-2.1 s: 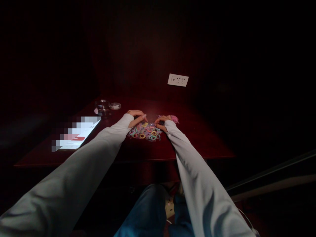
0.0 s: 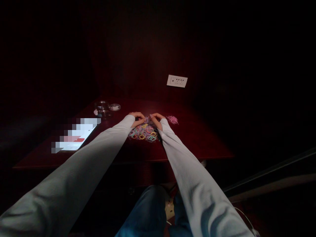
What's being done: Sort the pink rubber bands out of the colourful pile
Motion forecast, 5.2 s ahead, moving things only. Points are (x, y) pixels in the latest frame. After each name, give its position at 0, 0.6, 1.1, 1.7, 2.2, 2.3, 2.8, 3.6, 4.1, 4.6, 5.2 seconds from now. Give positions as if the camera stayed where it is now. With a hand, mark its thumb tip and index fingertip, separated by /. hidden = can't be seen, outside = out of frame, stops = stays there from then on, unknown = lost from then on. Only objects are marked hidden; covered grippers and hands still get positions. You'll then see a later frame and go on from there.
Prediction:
small bunch of purple rubber bands: (148, 120) (147, 120) (147, 121) (148, 120) (160, 118) stops
right hand: (148, 114)/(149, 118) (145, 118)/(149, 121) (146, 117)/(149, 120) (148, 115)/(150, 119) (164, 111)/(164, 116) (165, 114)/(165, 118) (167, 113)/(165, 116) (160, 116)/(162, 115) (163, 115)/(163, 116) (178, 115)/(176, 117) (184, 115)/(179, 114)

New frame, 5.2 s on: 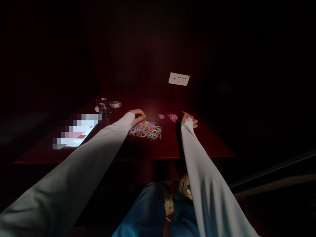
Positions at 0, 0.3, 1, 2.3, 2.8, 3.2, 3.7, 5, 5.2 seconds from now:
right hand: (186, 114)/(181, 112) (182, 112)/(175, 114) (179, 109)/(171, 113) (168, 112)/(163, 117) (169, 111)/(164, 118) (169, 111)/(164, 118) (169, 111)/(165, 118) (162, 112)/(158, 122) (159, 110)/(153, 125)

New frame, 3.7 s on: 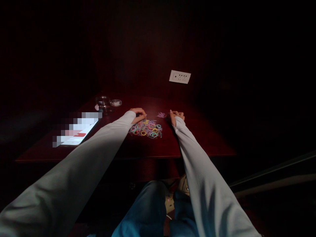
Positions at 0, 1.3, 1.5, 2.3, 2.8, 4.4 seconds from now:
pink rubber band: hidden hidden hidden hidden (149, 122) (173, 110)
right hand: (170, 110)/(165, 117) (163, 110)/(159, 121) (159, 108)/(153, 123) (151, 117)/(150, 120) (147, 124)/(148, 124) (174, 106)/(171, 111)

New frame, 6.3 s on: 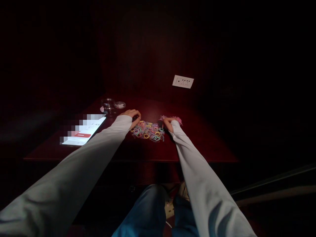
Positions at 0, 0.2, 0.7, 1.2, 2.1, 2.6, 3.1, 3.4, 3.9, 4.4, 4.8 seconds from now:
left hand: (139, 117)/(140, 118) (143, 118)/(144, 119) (148, 120)/(148, 122) (148, 128)/(149, 123) (148, 120)/(148, 117) (147, 121)/(149, 121) (147, 118)/(149, 117) (145, 113)/(145, 117) (145, 116)/(145, 116) (147, 119)/(147, 119) (148, 115)/(148, 118)

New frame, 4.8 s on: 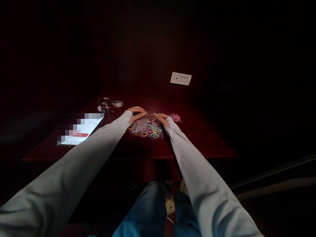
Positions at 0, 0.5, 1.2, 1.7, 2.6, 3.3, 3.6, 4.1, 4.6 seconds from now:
purple rubber band: hidden hidden hidden hidden (152, 118) (166, 114) hidden hidden hidden
left hand: (147, 113)/(146, 115) (148, 115)/(149, 117) (150, 120)/(150, 123) (149, 120)/(148, 123) (149, 119)/(148, 123) (149, 119)/(147, 122) (149, 119)/(148, 121) (148, 114)/(148, 116) (148, 114)/(148, 115)
right hand: (153, 112)/(150, 115) (153, 112)/(151, 115) (152, 113)/(151, 116) (155, 112)/(152, 115) (151, 116)/(150, 119) (166, 110)/(166, 114) (164, 113)/(164, 115) (164, 108)/(160, 113) (145, 118)/(146, 119)

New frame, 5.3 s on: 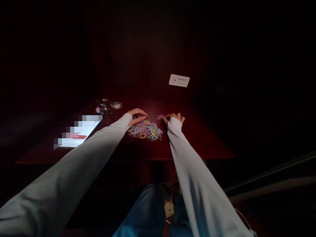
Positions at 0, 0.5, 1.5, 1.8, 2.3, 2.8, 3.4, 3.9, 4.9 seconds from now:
left hand: (145, 117)/(147, 117) (145, 117)/(146, 118) (145, 118)/(146, 120) (144, 118)/(146, 120) (145, 119)/(146, 120) (145, 119)/(146, 121) (148, 120)/(146, 121) (148, 121)/(146, 121) (149, 123)/(147, 124)
right hand: (161, 115)/(164, 120) (173, 112)/(167, 120) (158, 115)/(156, 122) (155, 117)/(156, 123) (151, 127)/(151, 125) (153, 119)/(153, 123) (146, 119)/(148, 123) (146, 121)/(147, 121) (151, 119)/(153, 121)

